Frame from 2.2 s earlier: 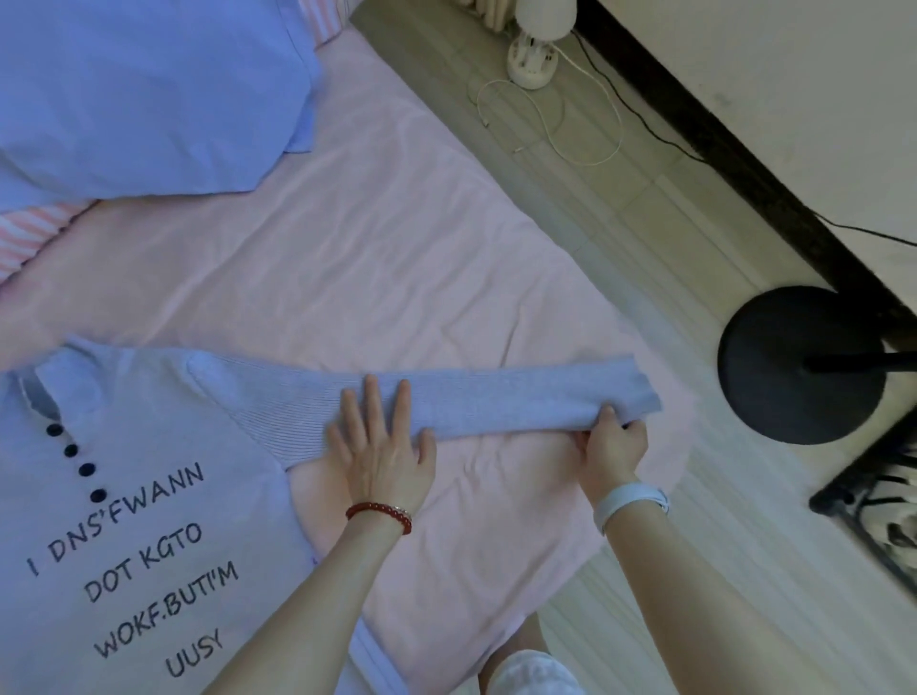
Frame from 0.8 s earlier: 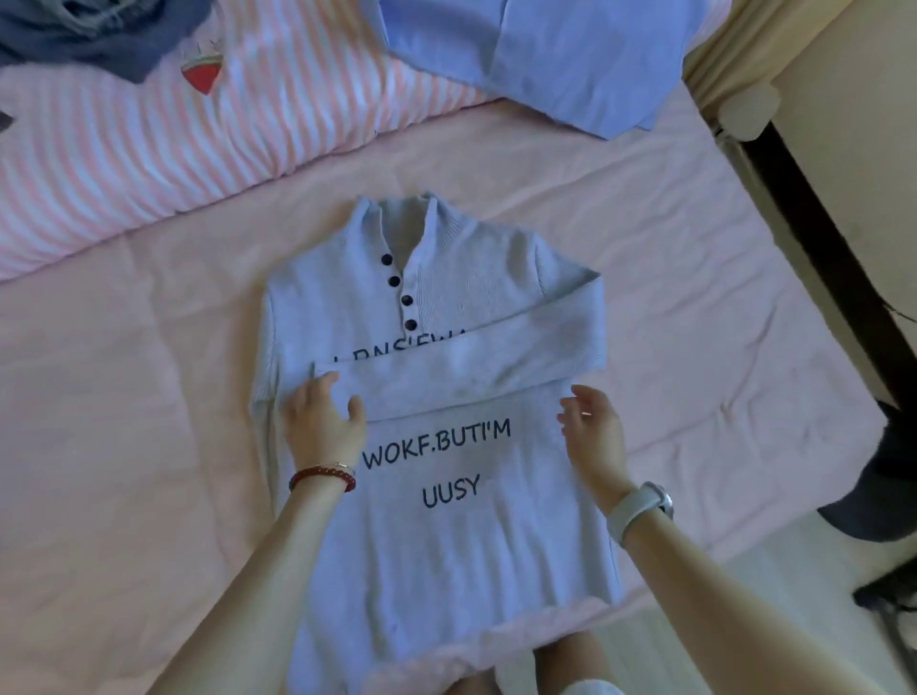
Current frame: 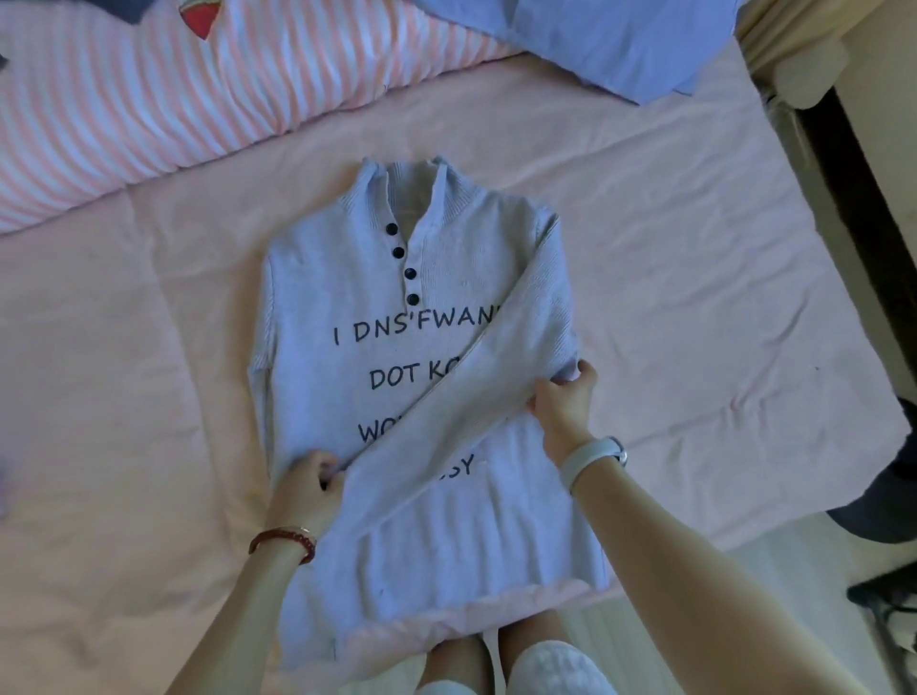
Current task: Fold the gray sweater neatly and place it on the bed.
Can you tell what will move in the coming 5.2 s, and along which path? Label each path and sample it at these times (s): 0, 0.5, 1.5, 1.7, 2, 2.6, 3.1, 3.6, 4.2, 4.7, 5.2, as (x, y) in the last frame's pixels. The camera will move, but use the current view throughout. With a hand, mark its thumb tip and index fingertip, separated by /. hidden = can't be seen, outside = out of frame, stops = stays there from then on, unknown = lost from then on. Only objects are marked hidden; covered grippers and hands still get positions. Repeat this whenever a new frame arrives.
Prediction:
gray knit sweater with black lettering: (426, 401) (425, 397) (409, 395) (401, 399) (371, 410) (321, 436) (405, 407) (429, 399) stops
left hand: (338, 472)/(340, 466) (293, 498)/(259, 475) (198, 474)/(213, 474) (244, 510)/(225, 520) (160, 533)/(138, 549) (128, 544)/(145, 517) (204, 451)/(200, 426) (315, 336)/(341, 295) (279, 279)/(298, 270) (380, 485)/(377, 432) (340, 356)/(322, 310)
right hand: (541, 378)/(566, 358) (442, 452)/(440, 401) (309, 490)/(303, 466) (256, 485)/(262, 465) (202, 464)/(198, 465) (205, 442)/(195, 461) (313, 469)/(311, 474) (457, 462)/(464, 447) (476, 479)/(485, 481) (579, 515)/(582, 507) (512, 369)/(519, 323)

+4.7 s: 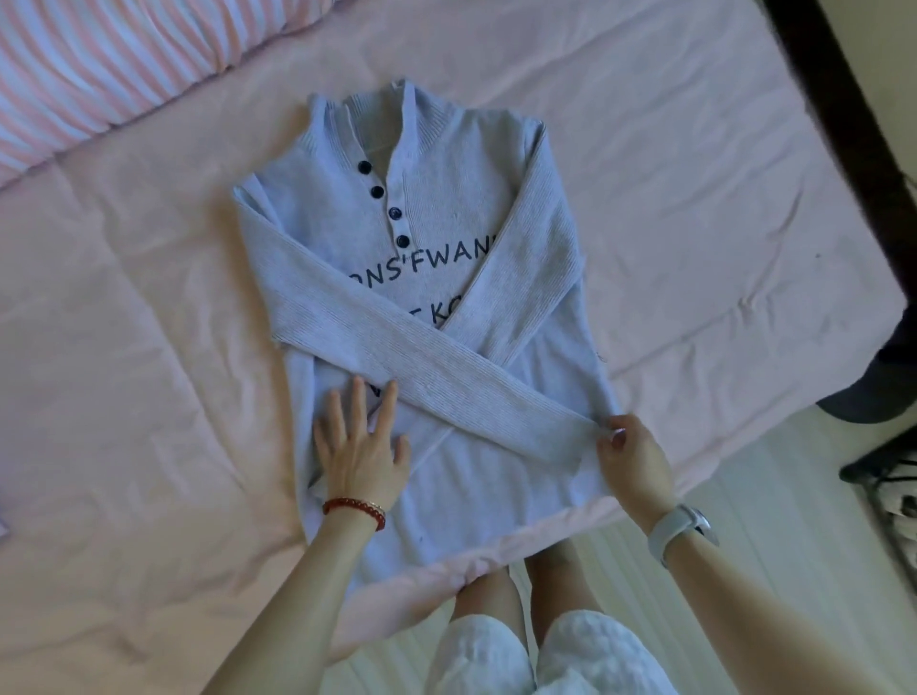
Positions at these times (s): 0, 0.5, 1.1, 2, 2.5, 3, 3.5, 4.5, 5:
gray knit sweater with black lettering: (437, 344) (441, 345) (431, 329) (450, 418) (455, 420) (454, 423) (455, 412) (453, 408) (417, 301)
left hand: (400, 438)/(387, 386) (336, 311)/(306, 265) (297, 154)/(286, 168) (329, 474)/(354, 474) (389, 497)/(404, 469) (348, 380)/(343, 328) (323, 345)/(311, 318) (315, 350)/(303, 322) (232, 277)/(203, 237)
right hand: (603, 435)/(605, 427) (518, 298)/(519, 249) (475, 105)/(482, 115) (597, 401)/(577, 407) (549, 424)/(523, 396) (544, 308)/(530, 271) (547, 228)/(536, 196) (548, 276)/(538, 255) (582, 175)/(575, 152)

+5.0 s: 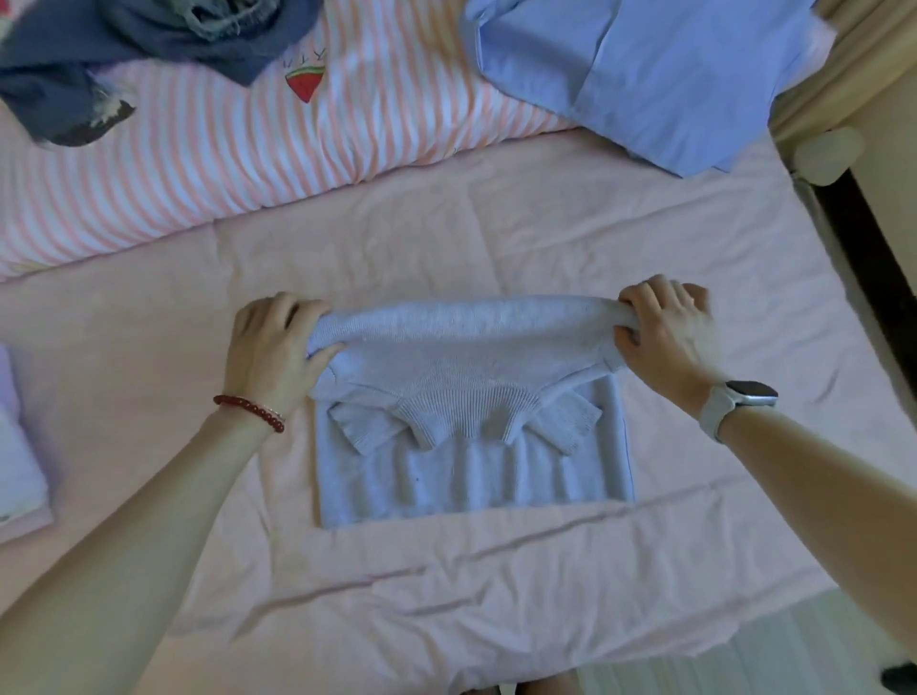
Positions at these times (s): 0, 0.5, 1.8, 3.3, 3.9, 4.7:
gray knit sweater with black lettering: (473, 398) (478, 440) (472, 454) (399, 459) (373, 468) (391, 445)
left hand: (327, 347)/(316, 312) (355, 500)/(354, 495) (491, 478)/(476, 437) (352, 507)/(335, 500) (292, 507)/(291, 503) (374, 424)/(357, 392)
right hand: (636, 324)/(632, 305) (623, 479)/(612, 470) (600, 434)/(612, 431) (417, 434)/(397, 403) (340, 409)/(345, 384) (412, 415)/(406, 385)

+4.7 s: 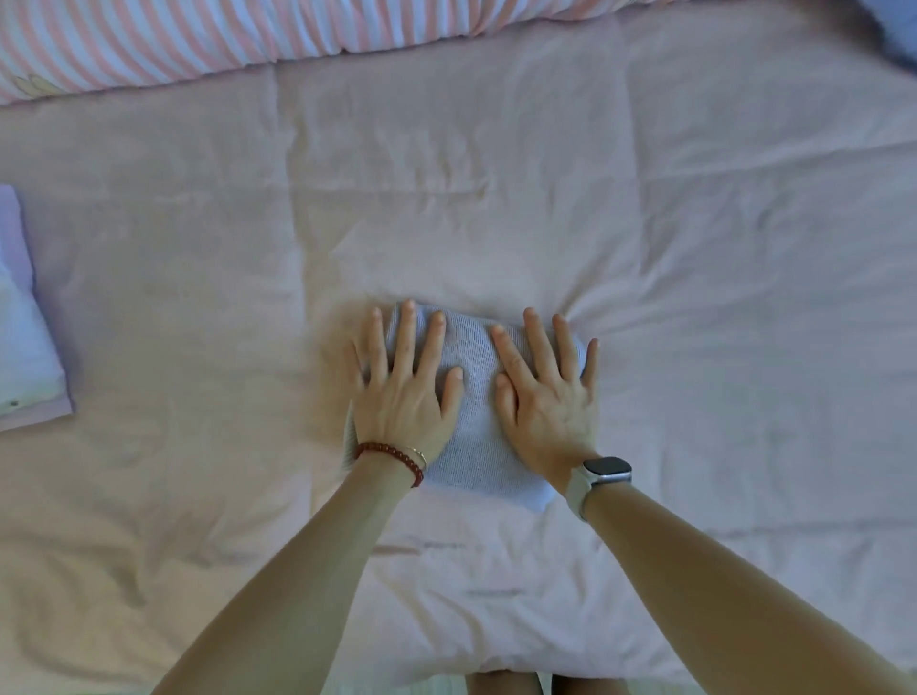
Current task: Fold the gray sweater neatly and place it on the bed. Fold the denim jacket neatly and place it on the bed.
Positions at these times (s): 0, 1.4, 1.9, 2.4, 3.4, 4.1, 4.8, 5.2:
gray knit sweater with black lettering: (470, 404) (143, 583) outside outside stops
left hand: (452, 375)/(432, 329) outside/(13, 584) outside outside outside outside outside outside
right hand: (503, 372)/(498, 332) (168, 531)/(250, 421) outside outside outside outside outside outside

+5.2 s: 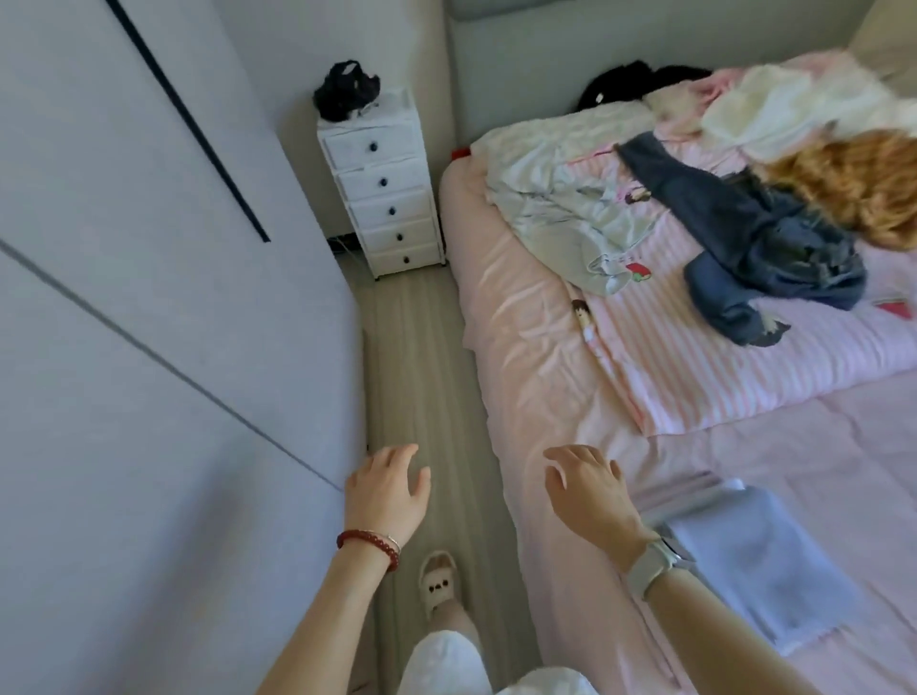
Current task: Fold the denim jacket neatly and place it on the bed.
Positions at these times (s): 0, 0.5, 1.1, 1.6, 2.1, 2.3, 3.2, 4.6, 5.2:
frayed blue denim jacket: (767, 244) (767, 244) (767, 244) (730, 224) (682, 261) (675, 266) (663, 255) (654, 140) (696, 275)
left hand: (422, 464)/(414, 442) (510, 248)/(510, 244) (652, 224)/(657, 225) (662, 225)/(672, 217) (637, 294)/(658, 294) (625, 284)/(639, 288) (696, 263)/(693, 266) (723, 9)/(729, 6) (677, 242)/(687, 225)
right hand: (550, 464)/(541, 446) (597, 283)/(594, 280) (740, 257)/(766, 253) (701, 262)/(695, 263) (641, 315)/(659, 329) (636, 315)/(647, 338) (691, 300)/(696, 274) (839, 87)/(820, 65) (719, 304)/(734, 308)

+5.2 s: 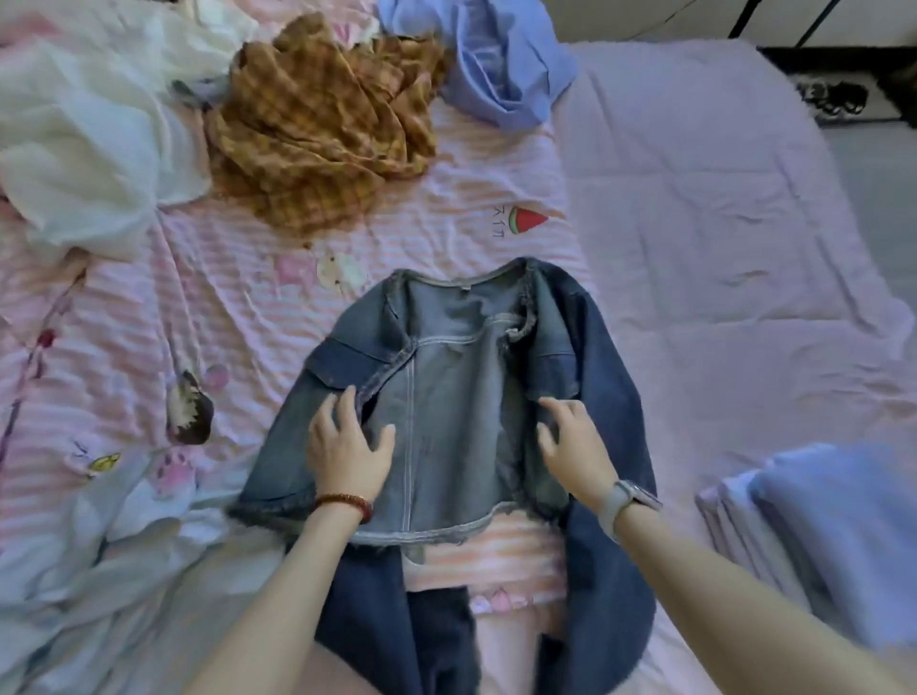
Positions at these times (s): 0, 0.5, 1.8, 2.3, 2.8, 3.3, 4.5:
frayed blue denim jacket: (456, 416) (452, 418) (451, 420) (453, 423) (455, 424) (522, 419) (521, 388)
left hand: (384, 423)/(347, 387) (350, 382)/(343, 392) (499, 458)/(469, 451) (488, 471)/(468, 459) (493, 476)/(460, 461) (625, 406)/(598, 360) (708, 379)/(712, 345)
right hand: (542, 423)/(540, 398) (531, 418)/(552, 383) (681, 524)/(670, 542) (657, 566)/(647, 576) (637, 583)/(630, 586) outside (872, 420)/(870, 407)

